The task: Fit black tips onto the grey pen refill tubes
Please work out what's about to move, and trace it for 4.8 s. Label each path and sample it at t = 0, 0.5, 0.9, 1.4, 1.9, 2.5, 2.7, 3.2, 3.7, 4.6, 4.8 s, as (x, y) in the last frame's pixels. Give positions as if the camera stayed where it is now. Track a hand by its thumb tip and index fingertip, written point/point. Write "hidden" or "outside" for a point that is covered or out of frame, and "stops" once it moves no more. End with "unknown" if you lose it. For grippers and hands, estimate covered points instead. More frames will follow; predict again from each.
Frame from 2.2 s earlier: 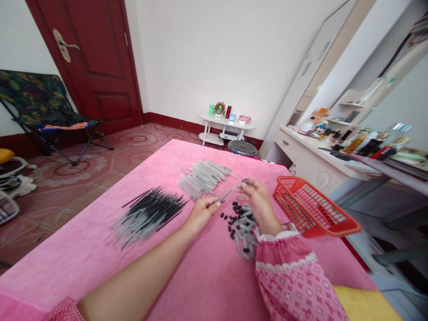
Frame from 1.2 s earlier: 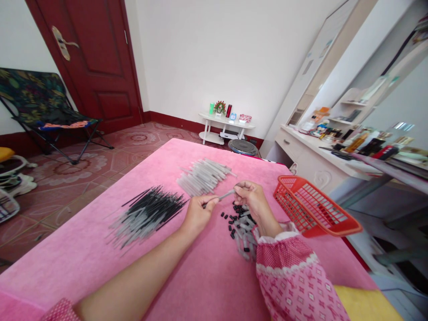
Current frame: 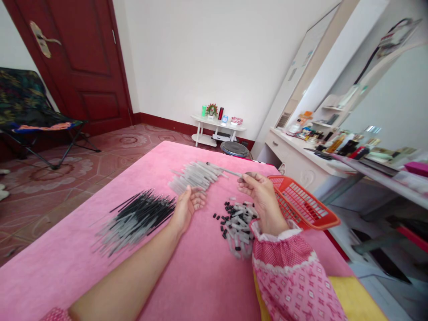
grey pen barrel: (225, 170) (305, 190) hidden hidden hidden hidden hidden hidden hidden hidden hidden
grey pen barrel: hidden hidden hidden hidden (205, 185) (158, 169) (163, 173) (183, 177) (194, 187) stops
black pen tip: hidden hidden hidden hidden hidden hidden hidden hidden hidden (212, 207) (213, 185)
left hand: (190, 185)/(202, 189) (194, 186)/(205, 192) (195, 186)/(204, 195) (190, 186)/(199, 194) (194, 185)/(201, 189) (145, 162)/(152, 162) (149, 164)/(155, 163) (173, 174)/(173, 174) (193, 187)/(192, 185) stops
right hand: (244, 175)/(245, 175) (320, 189)/(324, 190) (259, 186)/(260, 186) (205, 189)/(208, 190) (213, 189)/(212, 192) (164, 226)/(157, 227) (166, 225)/(159, 228) (220, 174)/(219, 172) (220, 174)/(220, 173) (215, 210)/(213, 210) (214, 189)/(212, 187)

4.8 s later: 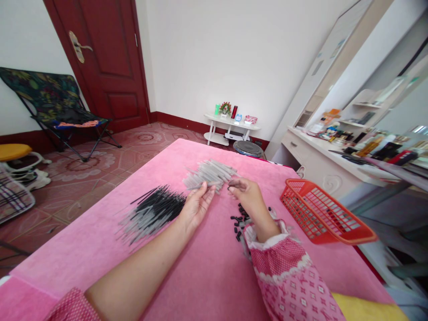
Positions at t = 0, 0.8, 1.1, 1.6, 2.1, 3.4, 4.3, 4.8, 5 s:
grey pen barrel: (209, 185) (212, 187) (212, 186) (213, 187) (215, 186) (215, 188) (213, 193) (222, 195) (225, 197)
black pen tip: (229, 185) (227, 183) (226, 183) (226, 183) (228, 183) (225, 186) (215, 196) (209, 202) (211, 203)
translucent pen cap: hidden hidden hidden hidden hidden hidden (253, 208) (249, 182) (244, 184)
left hand: (207, 184)/(206, 184) (210, 186)/(209, 185) (210, 185)/(209, 185) (211, 186)/(209, 186) (212, 186)/(210, 185) (213, 188)/(211, 187) (217, 190)/(220, 191) (227, 199)/(227, 193) (229, 200)/(230, 196)
right hand: (230, 189)/(227, 187) (227, 185)/(228, 181) (228, 186)/(227, 181) (227, 186)/(227, 182) (229, 181)/(228, 191) (225, 186)/(228, 196) (258, 216)/(252, 214) (249, 185)/(246, 185) (244, 185)/(242, 185)

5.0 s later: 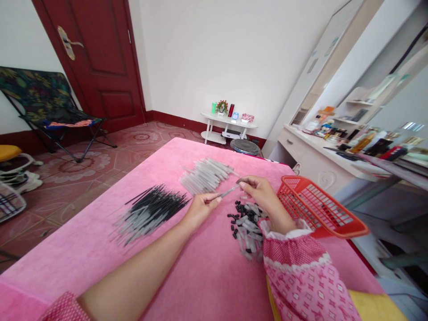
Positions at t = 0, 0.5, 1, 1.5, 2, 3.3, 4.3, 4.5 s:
grey pen barrel: (221, 195) (223, 197) (221, 195) (234, 178) (320, 186) hidden hidden hidden
black pen tip: (207, 202) (207, 203) (206, 204) (217, 181) hidden hidden hidden hidden
translucent pen cap: (240, 182) (237, 188) (236, 187) (254, 175) hidden hidden hidden hidden
pile of pen caps and black tips: (250, 228) (250, 228) (250, 228) (250, 228) (250, 228) (249, 222) (247, 213) (248, 212)
left hand: (225, 199)/(226, 195) (223, 198)/(222, 206) (218, 198)/(221, 198) (197, 181)/(210, 185) (204, 183)/(214, 189) (206, 184)/(218, 192) stops
right hand: (240, 183)/(237, 183) (235, 189)/(235, 190) (232, 185)/(232, 187) (250, 172)/(253, 172) (340, 182)/(345, 182) (249, 236)/(259, 207) (267, 220)/(276, 202) (262, 217)/(272, 201)

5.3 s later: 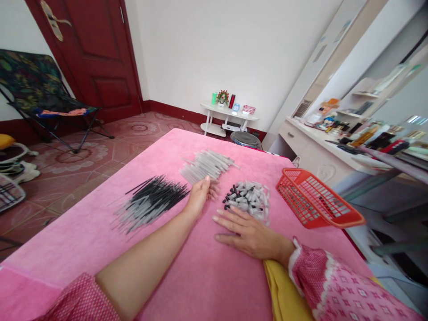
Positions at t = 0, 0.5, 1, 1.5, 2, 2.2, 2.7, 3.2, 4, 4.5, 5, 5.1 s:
grey pen barrel: hidden hidden hidden (212, 178) (207, 171) (181, 158) (183, 159) (191, 164) (203, 171) stops
black pen tip: hidden hidden hidden hidden hidden hidden hidden hidden hidden hidden (218, 188) (220, 174)
left hand: (210, 175)/(219, 183) (210, 176)/(218, 183) (204, 174)/(213, 183) (205, 173)/(212, 183) (198, 164)/(204, 167) (177, 152)/(183, 155) (176, 152)/(181, 156) (184, 159)/(188, 161) (203, 171)/(203, 170) stops
right hand: (233, 241)/(217, 236) (229, 215)/(217, 211) (220, 174)/(215, 171) (219, 179)/(218, 178) (212, 179)/(211, 173) (193, 197)/(189, 190) (189, 200)/(180, 199) (229, 171)/(227, 169) (231, 164)/(231, 162) (220, 180)/(217, 176) (222, 190)/(216, 190) (222, 181)/(216, 177)

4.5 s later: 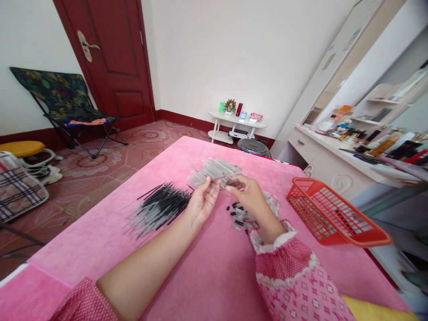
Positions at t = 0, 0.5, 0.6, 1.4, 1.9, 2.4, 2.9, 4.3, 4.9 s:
black pen tip: hidden (225, 197) (228, 184) stops
right hand: (228, 189)/(225, 185) (230, 200)/(224, 199) (230, 190)/(224, 186) (230, 182)/(231, 178) (231, 182)/(230, 178) (232, 183)/(230, 180) (231, 183)/(230, 179) (232, 181)/(232, 193) (230, 183)/(231, 195)

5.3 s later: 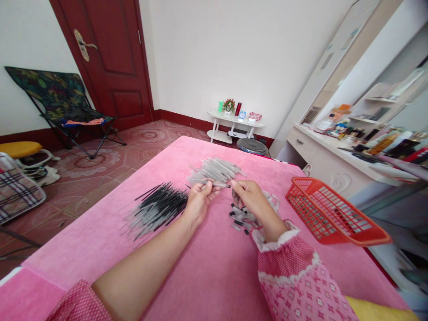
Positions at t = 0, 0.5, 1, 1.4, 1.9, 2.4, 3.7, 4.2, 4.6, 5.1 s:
grey pen barrel: (218, 185) (207, 186) (224, 187) (230, 191) (229, 194) (226, 192) (322, 190) hidden hidden hidden
black pen tip: (230, 185) (208, 200) hidden hidden hidden (210, 198) hidden hidden hidden hidden
translucent pen cap: hidden (233, 213) (249, 180) (247, 184) (244, 188) (241, 188) hidden hidden hidden hidden
left hand: (213, 182)/(212, 182) (208, 179)/(212, 175) (221, 186)/(219, 196) (226, 190)/(223, 199) (226, 191)/(226, 204) (225, 195)/(228, 196) (222, 189)/(228, 193) (223, 189)/(230, 198) (207, 180)/(216, 191) (201, 178)/(211, 190)
right hand: (231, 184)/(232, 198) (239, 216)/(235, 217) (249, 186)/(244, 182) (247, 187)/(242, 184) (243, 188)/(243, 194) (240, 185)/(242, 194) (323, 191)/(327, 192) (306, 191)/(303, 190) (218, 194)/(217, 195) (212, 201)/(210, 200)

